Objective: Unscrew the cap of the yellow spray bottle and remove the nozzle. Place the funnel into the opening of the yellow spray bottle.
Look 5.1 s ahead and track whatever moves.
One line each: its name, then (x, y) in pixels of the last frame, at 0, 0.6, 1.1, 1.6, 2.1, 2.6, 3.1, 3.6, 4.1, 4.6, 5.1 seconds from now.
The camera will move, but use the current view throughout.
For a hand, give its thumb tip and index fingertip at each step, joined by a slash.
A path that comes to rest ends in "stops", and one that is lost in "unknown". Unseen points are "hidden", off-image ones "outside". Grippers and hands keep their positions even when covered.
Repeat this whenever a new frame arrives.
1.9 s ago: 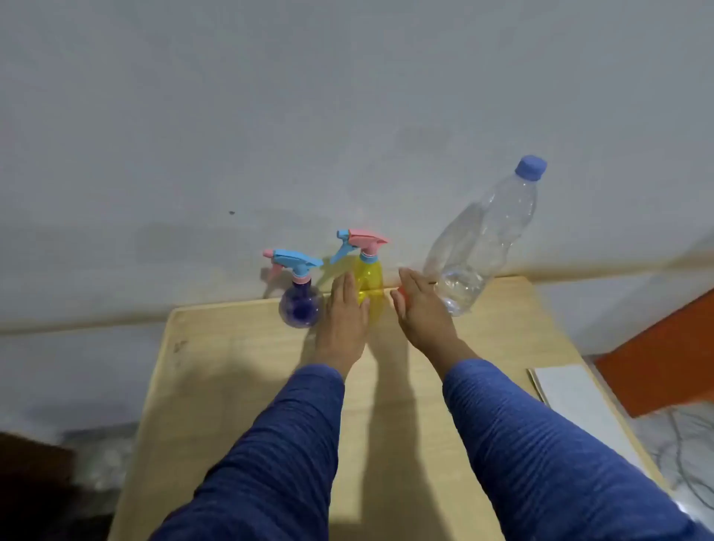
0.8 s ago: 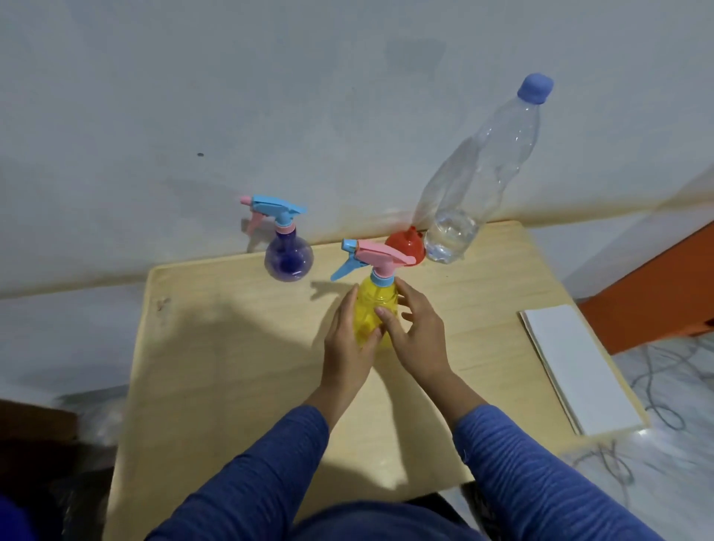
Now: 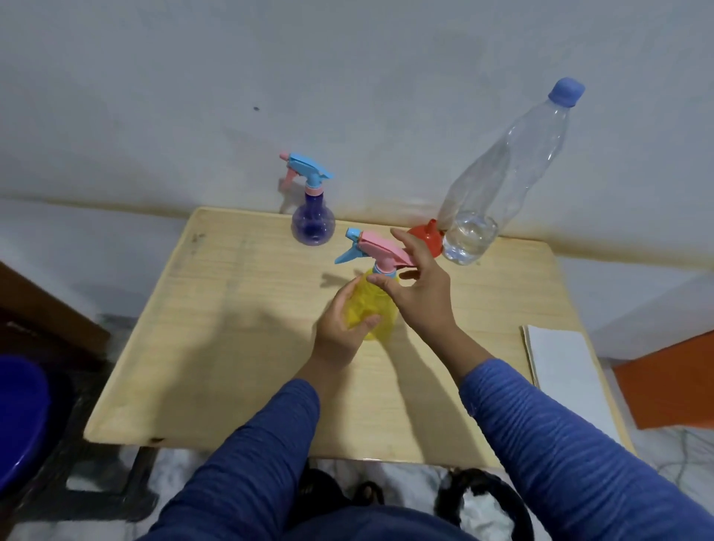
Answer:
pink spray nozzle with blue trigger: (378, 250) (384, 259) (391, 263) (391, 260) (380, 228) (379, 98) (423, 267) (411, 296) stops
red funnel: (427, 238) (427, 238) (427, 238) (427, 238) (427, 238) (427, 238) (427, 238) (427, 238) (413, 239) (403, 242) (422, 263)
right hand: (368, 275)/(392, 229) (378, 279)/(390, 217) (376, 281)/(387, 212) (384, 286)/(386, 222) (376, 254)/(388, 197) (377, 133)/(401, 71) (421, 279)/(432, 250) (419, 279)/(436, 255) (405, 244)/(432, 212) (396, 252)/(412, 224) (422, 274)/(432, 236)

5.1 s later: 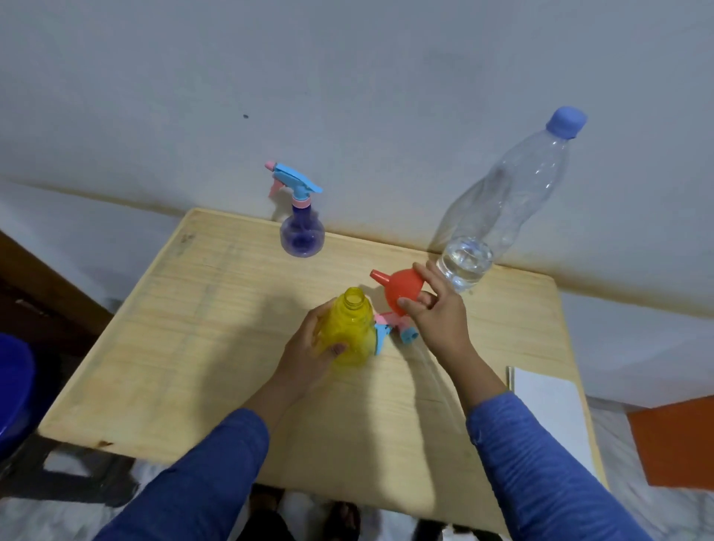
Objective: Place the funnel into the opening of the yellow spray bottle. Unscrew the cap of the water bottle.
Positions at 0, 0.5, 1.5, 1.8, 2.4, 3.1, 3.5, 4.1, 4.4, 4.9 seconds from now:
yellow spray bottle body: (349, 328) (343, 335) (338, 341) (338, 343) (343, 327) stops
red funnel: (402, 289) (399, 268) (349, 282) (356, 282) stops
clear plastic water bottle: (510, 205) (510, 205) (510, 205) (510, 205) (510, 205) (510, 205) (499, 214) (506, 244) (518, 301) (539, 337)
blue bottle cap: (567, 122) (567, 122) (567, 122) (567, 122) (567, 122) (567, 122) (566, 121) (592, 153) (621, 206) (664, 253)
left hand: (355, 341)/(338, 301) (351, 345)/(339, 303) (349, 344)/(334, 300) (349, 348)/(324, 301) (277, 234)/(281, 224) (516, 146)/(518, 104) (546, 178)/(522, 132) (571, 220)/(548, 167) (589, 280)/(570, 212) (611, 323)/(612, 247)
right hand: (399, 301)/(415, 262) (416, 280)/(424, 244) (373, 314)/(362, 287) (371, 308)/(366, 264) (431, 249)/(448, 220) (570, 124)/(597, 92) (559, 128)/(571, 104) (567, 157)/(590, 141) (591, 208)/(618, 187) (636, 245)/(665, 247)

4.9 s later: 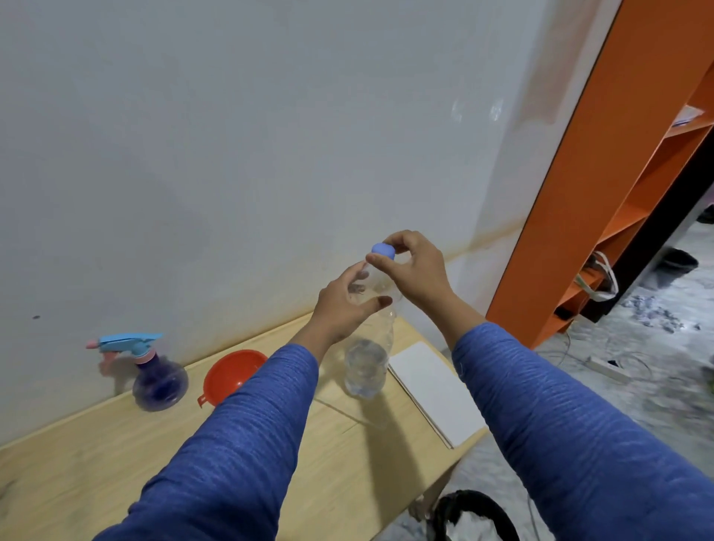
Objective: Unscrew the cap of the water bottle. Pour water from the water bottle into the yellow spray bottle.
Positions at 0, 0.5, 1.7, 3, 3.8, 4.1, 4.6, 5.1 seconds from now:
clear plastic water bottle: (373, 327) (375, 325) (376, 323) (378, 321) (373, 318) (347, 325) (349, 340) (365, 335)
blue bottle cap: (383, 251) (383, 253) (383, 250) (426, 385) (426, 391) stops
left hand: (390, 296)/(367, 259) (388, 298)/(365, 261) (386, 298)/(361, 263) (381, 302)/(357, 265) (371, 299)/(335, 269) (338, 370)/(322, 351) (279, 408)/(216, 412) (274, 407)/(236, 411)
right hand: (370, 255)/(382, 248) (373, 258)/(369, 239) (380, 258)/(374, 235) (421, 391)/(421, 378) (348, 330)/(393, 263) (328, 338)/(341, 260) (330, 358)/(288, 284) (353, 363)/(286, 311)

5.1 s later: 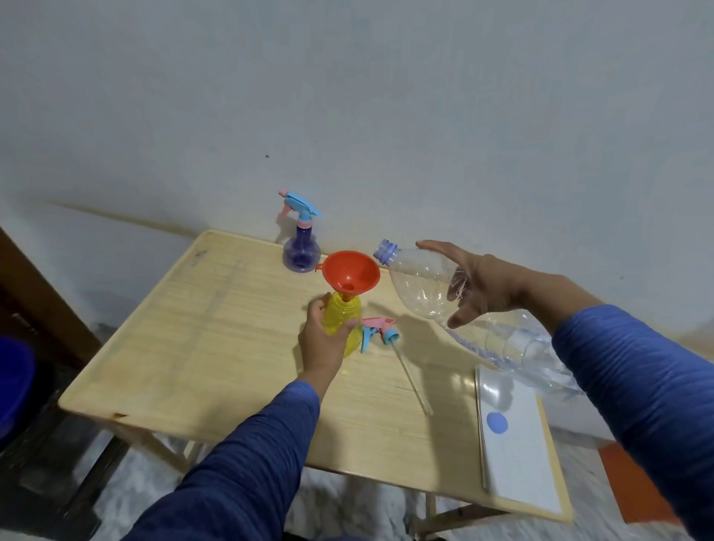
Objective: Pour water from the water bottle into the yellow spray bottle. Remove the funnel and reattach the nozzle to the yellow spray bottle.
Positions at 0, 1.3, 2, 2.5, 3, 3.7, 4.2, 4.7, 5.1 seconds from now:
clear plastic water bottle: (474, 312) (481, 301) (476, 295) (477, 296) (476, 303) (479, 293) (480, 305) (490, 302) (490, 302)
left hand: (359, 317)/(333, 299) (357, 317)/(331, 298) (357, 316)/(332, 299) (357, 317)/(332, 298) (357, 318)/(332, 300) (359, 318)/(333, 302) (358, 319)/(333, 300) (342, 321)/(331, 297) (340, 320)/(331, 301)
right hand: (446, 327)/(418, 242) (461, 319)/(412, 248) (461, 317)/(409, 244) (463, 315)/(412, 244) (453, 322)/(418, 243) (452, 296)/(529, 242) (453, 299)/(547, 274) (361, 308)/(389, 285) (345, 293)/(355, 280)

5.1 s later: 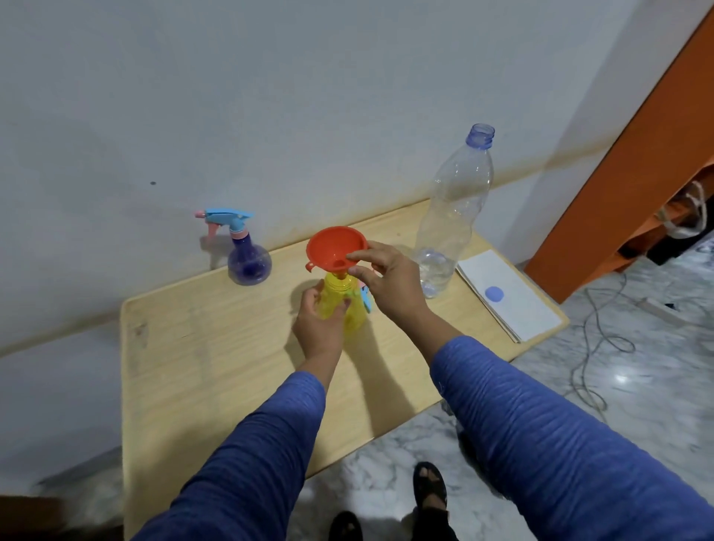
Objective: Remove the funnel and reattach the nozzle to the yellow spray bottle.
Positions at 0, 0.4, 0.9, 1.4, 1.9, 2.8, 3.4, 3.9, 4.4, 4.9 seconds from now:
pink spray nozzle with blue trigger: (365, 294) (365, 294) (365, 294) (365, 294) (360, 287) (355, 236) (353, 126) (335, 191) (330, 243) (338, 248)
red funnel: (337, 249) (340, 248) (336, 215) (327, 263) (316, 279) stops
right hand: (350, 270)/(349, 254) (354, 267)/(352, 254) (353, 222)/(351, 212) (340, 255)/(338, 253) (358, 268)/(358, 242) (367, 235)/(373, 211) (360, 145)/(368, 112) (340, 207)/(346, 178) (335, 262)/(337, 223) (335, 272)/(332, 219)

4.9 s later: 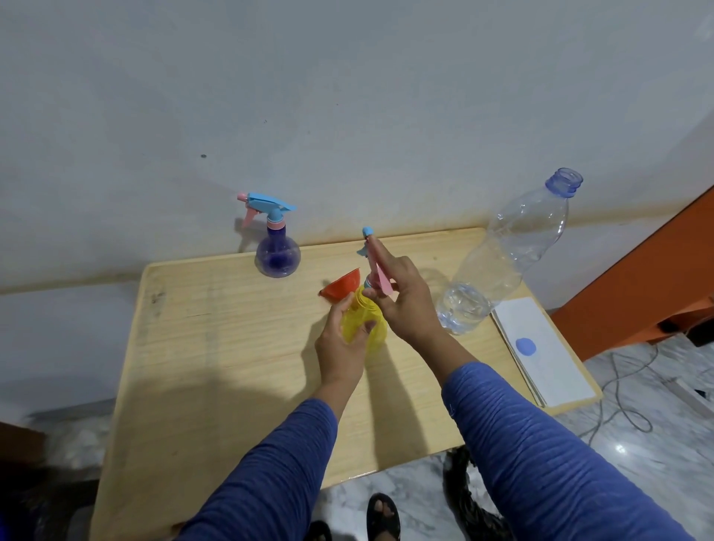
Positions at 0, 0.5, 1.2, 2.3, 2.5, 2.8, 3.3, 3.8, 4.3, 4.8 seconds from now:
yellow spray bottle body: (365, 318) (364, 320) (364, 320) (364, 319) (364, 318) (365, 319) (365, 318) (377, 331) (396, 388) (410, 392)
pink spray nozzle with blue trigger: (377, 265) (380, 265) (384, 264) (383, 266) (383, 265) (383, 267) (383, 265) (385, 260) (356, 297) (359, 317)
left hand: (373, 319)/(354, 293) (372, 318)/(354, 296) (372, 319)/(355, 294) (371, 321)/(356, 295) (372, 320)/(356, 296) (371, 322)/(357, 299) (369, 323)/(356, 296) (359, 335)/(354, 316) (291, 390)/(252, 379) (291, 390)/(251, 381)
right hand: (368, 290)/(379, 235) (362, 293)/(361, 254) (371, 292)/(362, 254) (371, 292)/(369, 242) (363, 291)/(370, 240) (365, 289)/(373, 234) (366, 289)/(394, 238) (364, 256)/(380, 216) (341, 295)/(326, 284) (355, 321)/(338, 312)

